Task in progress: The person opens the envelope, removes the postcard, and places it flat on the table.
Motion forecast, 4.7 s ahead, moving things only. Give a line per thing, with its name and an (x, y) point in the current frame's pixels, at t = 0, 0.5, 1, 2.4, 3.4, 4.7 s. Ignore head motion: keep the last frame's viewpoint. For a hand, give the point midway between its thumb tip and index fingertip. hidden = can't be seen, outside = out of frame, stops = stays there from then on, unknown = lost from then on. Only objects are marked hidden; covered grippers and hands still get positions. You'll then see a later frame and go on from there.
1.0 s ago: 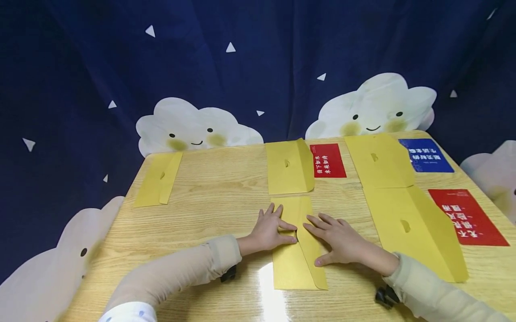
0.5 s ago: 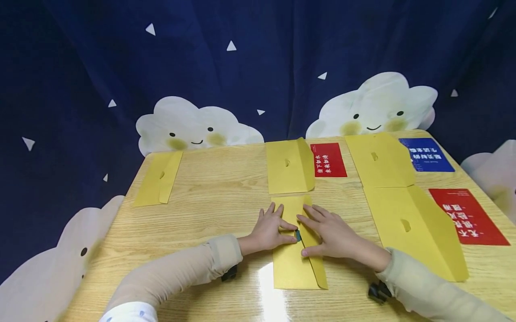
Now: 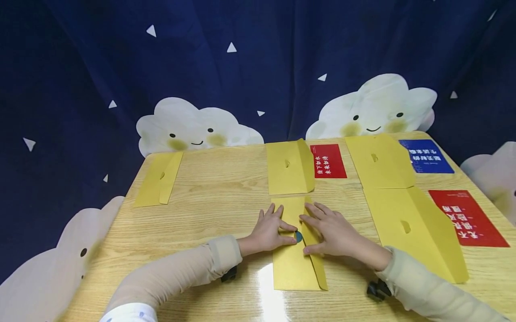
dark green postcard: (298, 236) (298, 236) (298, 236) (298, 236) (298, 236) (310, 235)
right hand: (304, 234) (313, 231) (322, 230) (325, 241) (324, 240) (319, 244)

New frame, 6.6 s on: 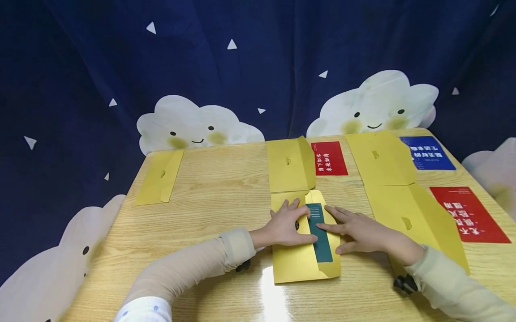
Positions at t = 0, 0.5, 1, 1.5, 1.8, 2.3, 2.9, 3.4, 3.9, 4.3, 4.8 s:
dark green postcard: (318, 233) (320, 233) (321, 232) (321, 231) (324, 230) (331, 229) (342, 226) (353, 222) (359, 215) (355, 213) (349, 211)
right hand: (327, 239) (332, 235) (327, 227) (322, 227) (327, 226) (336, 225) (349, 220) (361, 215) (368, 209) (364, 206) (359, 208)

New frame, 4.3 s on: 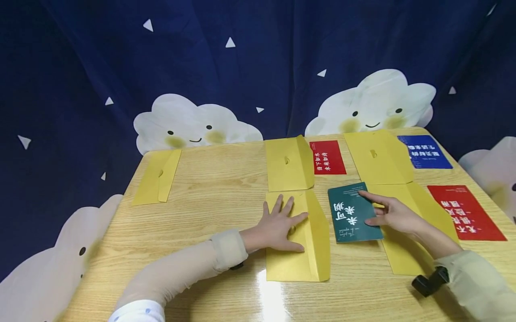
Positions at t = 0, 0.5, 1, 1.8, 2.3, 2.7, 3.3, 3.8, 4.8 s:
dark green postcard: (355, 212) (348, 211) stops
left hand: (309, 231) (296, 244) unknown
right hand: (363, 205) (358, 207) (359, 208) (354, 200) (327, 197) (300, 195) (251, 191) (214, 185) (181, 185)

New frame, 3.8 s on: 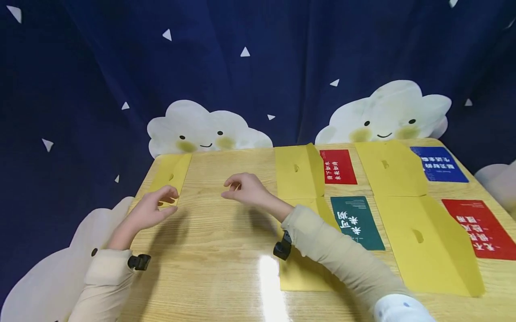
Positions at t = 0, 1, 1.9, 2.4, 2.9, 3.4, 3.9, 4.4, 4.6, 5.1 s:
yellow envelope: (169, 177) (168, 180) (172, 181) (173, 182) (175, 183) (177, 185) (181, 187) (184, 188) (186, 188) (192, 189)
left hand: (180, 202) (161, 189) (171, 196) (168, 196) (172, 198) (174, 201) (176, 203) (180, 204) (181, 205) (186, 206)
right hand: (225, 191) (192, 190) (183, 206) (184, 209) (187, 208) (190, 208) (195, 209) (199, 211) (201, 212) unknown

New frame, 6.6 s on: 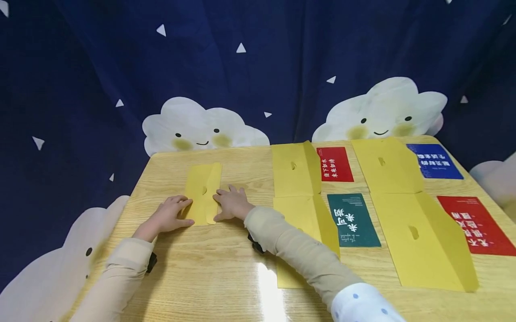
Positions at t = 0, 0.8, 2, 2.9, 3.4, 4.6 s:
yellow envelope: (202, 194) (212, 199) (223, 203) stops
left hand: (195, 210) (207, 217) (218, 219) (229, 198) stops
right hand: (216, 208) (227, 215) (239, 219) (238, 219) unknown

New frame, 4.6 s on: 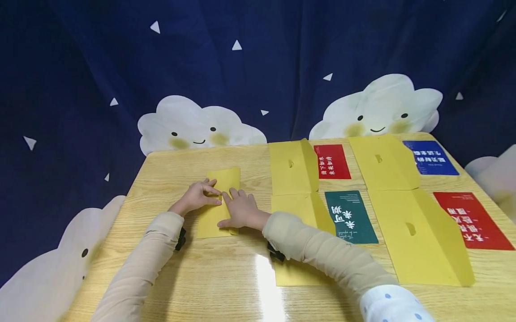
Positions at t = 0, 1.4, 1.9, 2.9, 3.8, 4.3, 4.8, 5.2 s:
white postcard with red print: hidden (224, 198) (224, 198) (232, 204) (236, 205) stops
left hand: (224, 199) (225, 200) (226, 198) (225, 185) (231, 189) (237, 194) stops
right hand: (223, 209) (241, 207) (244, 211) (239, 212) (241, 213) (244, 212) (241, 201) (244, 202)

